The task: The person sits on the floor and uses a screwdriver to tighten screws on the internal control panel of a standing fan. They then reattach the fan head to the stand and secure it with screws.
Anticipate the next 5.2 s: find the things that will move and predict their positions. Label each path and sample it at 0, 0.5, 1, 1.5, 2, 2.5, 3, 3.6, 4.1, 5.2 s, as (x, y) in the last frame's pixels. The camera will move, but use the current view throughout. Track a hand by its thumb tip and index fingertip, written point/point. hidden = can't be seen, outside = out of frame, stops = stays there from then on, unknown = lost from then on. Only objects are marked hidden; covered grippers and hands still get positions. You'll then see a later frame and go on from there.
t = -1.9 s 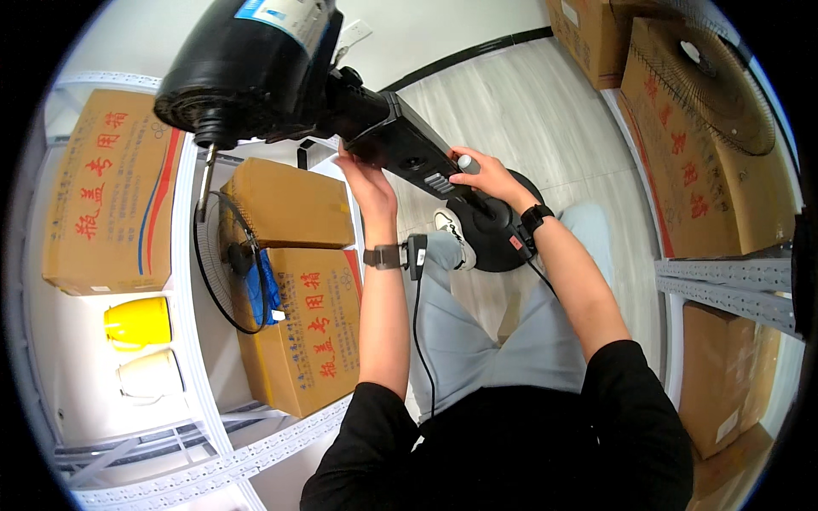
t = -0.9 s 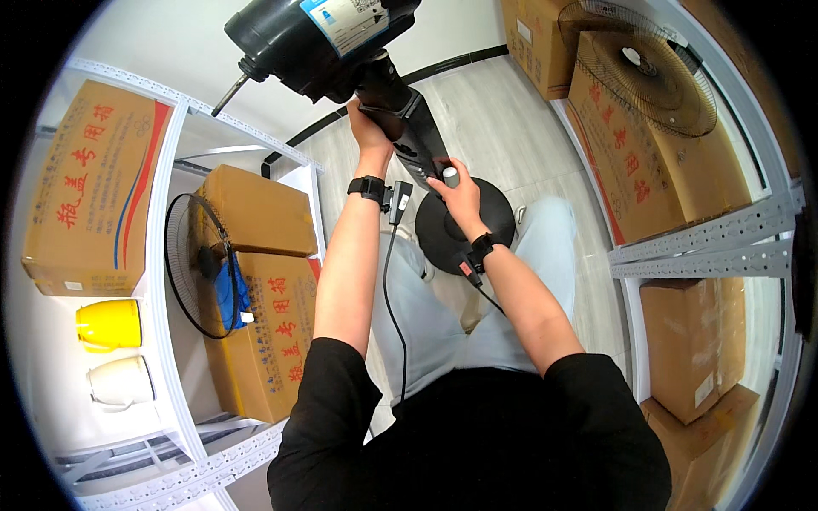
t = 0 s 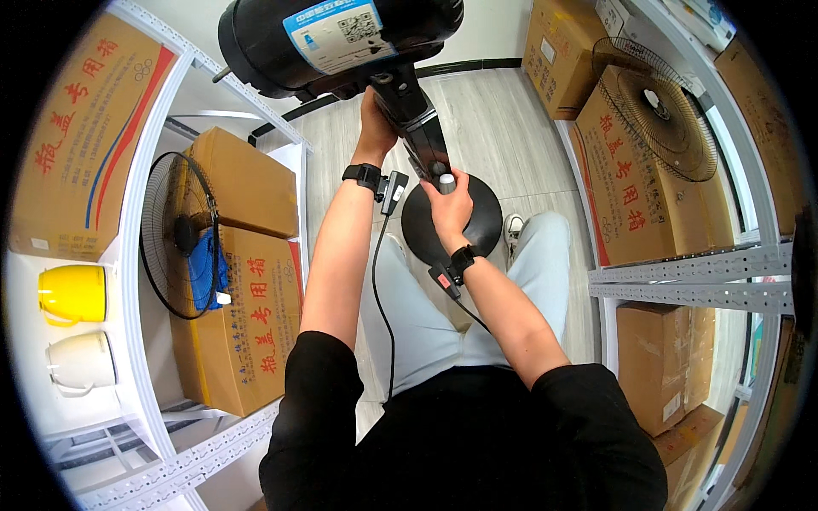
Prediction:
black standing fan: (422, 132) (447, 161) (445, 160) (439, 151) (446, 120) (438, 114) (448, 120) (450, 126) (443, 113) (456, 127)
gray and white screwdriver: (446, 184) (478, 212) (484, 175) (478, 171) (484, 145) (481, 140) (483, 141) (490, 149) (477, 132) (477, 152)
left hand: (372, 82)/(404, 86) (423, 96)/(452, 114) (407, 110)/(428, 104) (479, 166)/(414, 139) (469, 125)/(431, 103) (460, 128)/(426, 105) (466, 166)/(428, 149) (467, 178)/(433, 157) (456, 174)/(434, 151) (452, 186)/(437, 159)
right hand: (426, 182)/(453, 171) (468, 218)/(471, 202) (462, 167)/(450, 147) (457, 159)/(446, 143) (461, 129)/(454, 115) (456, 122)/(451, 123) (462, 122)/(457, 120) (467, 131)/(465, 133) (455, 126)/(454, 122) (454, 146)/(459, 140)

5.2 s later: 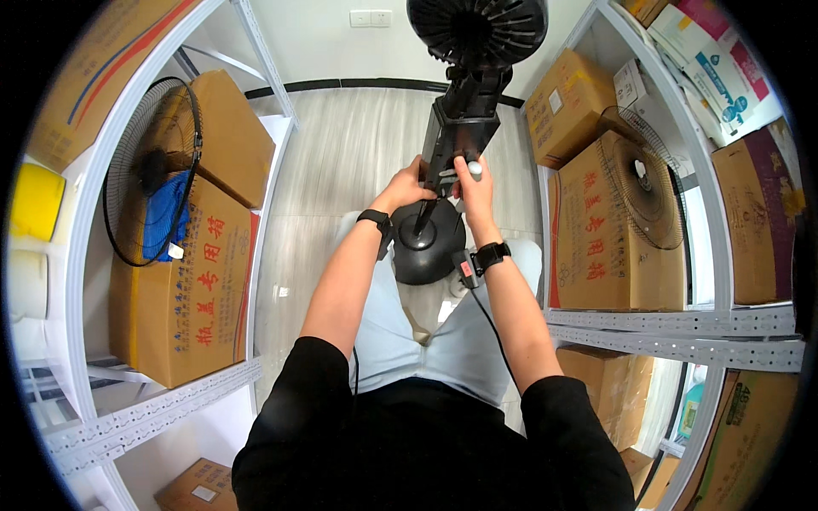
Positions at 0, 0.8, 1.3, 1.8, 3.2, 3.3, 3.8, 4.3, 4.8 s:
gray and white screwdriver: (474, 171) (470, 177) (478, 206) (511, 221) (522, 279) (524, 281) (522, 288) stops
left hand: (435, 197)/(427, 168) (457, 149)/(441, 109) (458, 136)/(437, 98) (449, 149)/(435, 126) (532, 239)/(538, 254) (534, 243)/(540, 258) (536, 256)/(539, 272) stops
right hand: (456, 159)/(460, 155) (452, 164)/(465, 154) (494, 169)/(484, 163) (551, 212)/(522, 209) (634, 253)/(646, 254) (633, 252)/(645, 252) (641, 256)/(643, 256) (651, 261)/(648, 263) (661, 268)/(657, 270)

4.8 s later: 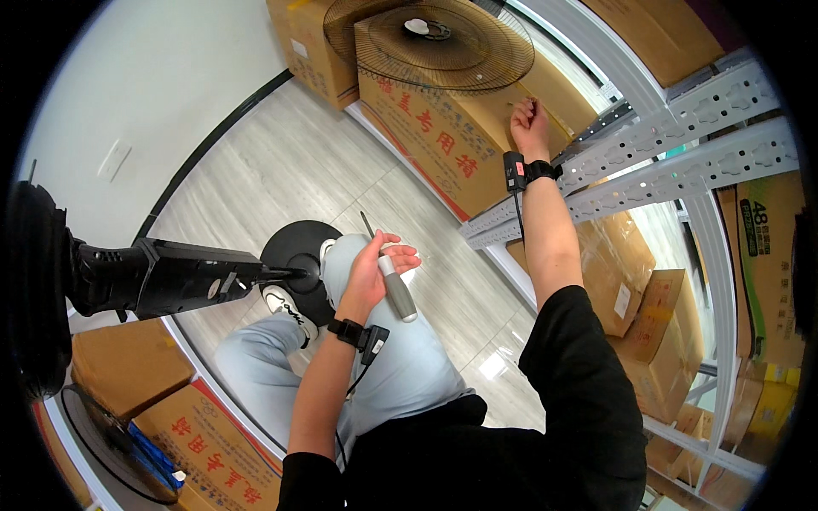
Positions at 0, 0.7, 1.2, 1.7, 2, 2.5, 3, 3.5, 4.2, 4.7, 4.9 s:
gray and white screwdriver: (390, 273) (391, 274) (391, 275) (391, 277) (392, 275) (396, 265) (340, 244) (318, 293) (235, 335) (310, 280) (313, 282)
handful of small metal screws: (520, 109) hidden hidden hidden hidden hidden (378, 222) (301, 331) (215, 385) (283, 326) (287, 327)
left hand: (376, 230)/(396, 238) (376, 231)/(397, 239) (377, 232)/(398, 240) (378, 232)/(397, 241) (379, 232)/(400, 240) (370, 230)/(391, 237) (306, 229)/(333, 214) (259, 307)/(283, 296) (185, 350)/(204, 339) (263, 303)/(275, 293) (266, 306)/(284, 284)
right hand: (537, 97)/(534, 103) (511, 98)/(513, 106) (537, 96)/(532, 106) (553, 98)/(544, 106) (534, 99)/(523, 109) (504, 117)/(510, 121) (380, 209)/(384, 237) (293, 301)/(291, 319) (196, 355)/(197, 375) (270, 298)/(268, 319) (277, 296)/(275, 321)

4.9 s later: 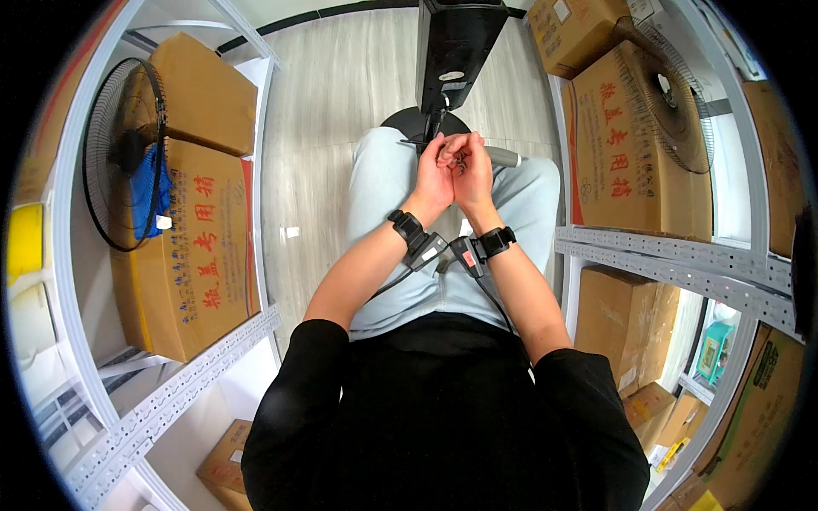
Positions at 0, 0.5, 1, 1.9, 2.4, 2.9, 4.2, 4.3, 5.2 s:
gray and white screwdriver: (496, 155) (486, 142) (494, 141) (510, 154) (495, 178) (486, 179) (465, 179) (465, 179) (448, 169)
handful of small metal screws: (461, 162) (442, 162) (438, 162) (419, 160) (419, 153) hidden hidden hidden hidden
left hand: (437, 136)/(469, 136) (429, 127)/(462, 120) (419, 133)/(442, 129) (424, 140)/(429, 142) (425, 129)/(433, 131) (420, 116)/(432, 124) (416, 114)/(432, 126) (405, 111)/(419, 117) (417, 92)/(434, 100)
right hand: (479, 134)/(455, 149) (470, 127)/(441, 143) (466, 121)/(446, 129) (504, 180)/(506, 170) (495, 199)/(495, 193) (487, 201)/(492, 195) (464, 192)/(464, 191) (464, 189)/(464, 190) (449, 176)/(443, 182)

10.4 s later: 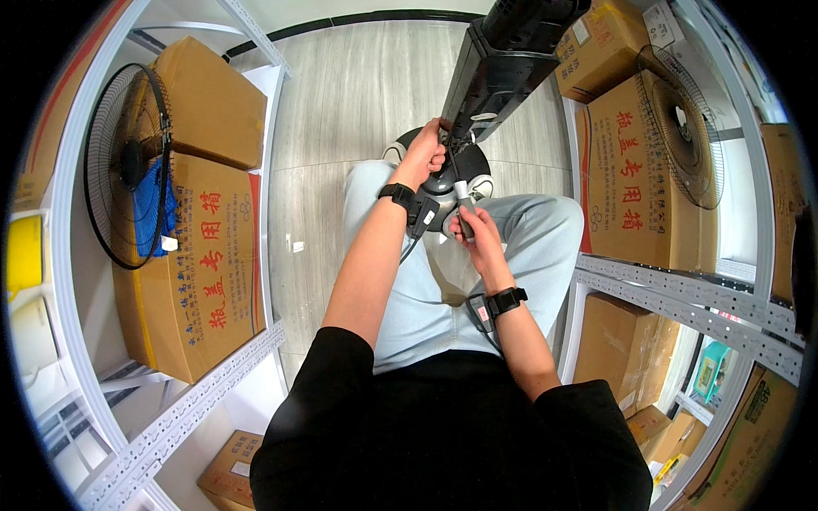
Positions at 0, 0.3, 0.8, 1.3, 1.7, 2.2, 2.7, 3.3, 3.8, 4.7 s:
gray and white screwdriver: (463, 201) (460, 201) (461, 201) (462, 201) (461, 201) (463, 205) (479, 215) (495, 222) (506, 223) (508, 224)
handful of small metal screws: hidden hidden hidden hidden hidden hidden (436, 170) (453, 178) hidden hidden
right hand: (465, 208)/(461, 207) (465, 207)/(459, 209) (469, 205)/(459, 208) (467, 205)/(461, 208) (465, 207)/(460, 209) (466, 213)/(464, 214) (487, 224)/(482, 227) (500, 231)/(498, 234) (505, 232)/(508, 234) (508, 236)/(515, 236)

